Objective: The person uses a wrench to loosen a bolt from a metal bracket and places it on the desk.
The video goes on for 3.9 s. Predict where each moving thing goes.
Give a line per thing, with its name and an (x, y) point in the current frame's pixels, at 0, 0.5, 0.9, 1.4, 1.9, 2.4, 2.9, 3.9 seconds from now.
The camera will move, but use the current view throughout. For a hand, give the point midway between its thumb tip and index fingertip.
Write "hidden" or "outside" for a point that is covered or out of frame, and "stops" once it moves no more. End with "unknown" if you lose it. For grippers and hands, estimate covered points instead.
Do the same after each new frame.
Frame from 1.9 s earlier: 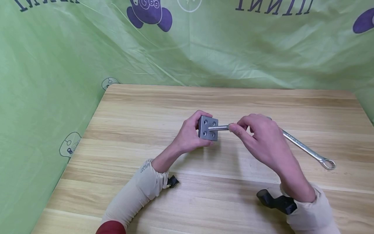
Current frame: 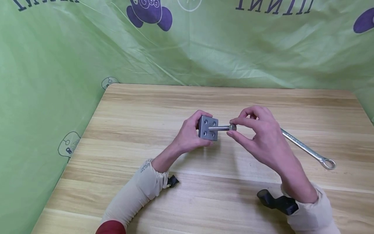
gray metal bracket with holes: (208, 128) (208, 127) (207, 128) (207, 126) (207, 124) (206, 124) (198, 121) (183, 117)
silver hex bolt: (223, 128) (222, 127) (221, 127) (222, 126) (223, 125) (222, 126) (225, 120) (223, 117)
left hand: (213, 131) (212, 130) (212, 130) (211, 128) (211, 126) (210, 126) (200, 123) (185, 119)
right hand: (231, 130) (231, 129) (230, 128) (231, 128) (232, 127) (232, 129) (234, 121) (231, 118)

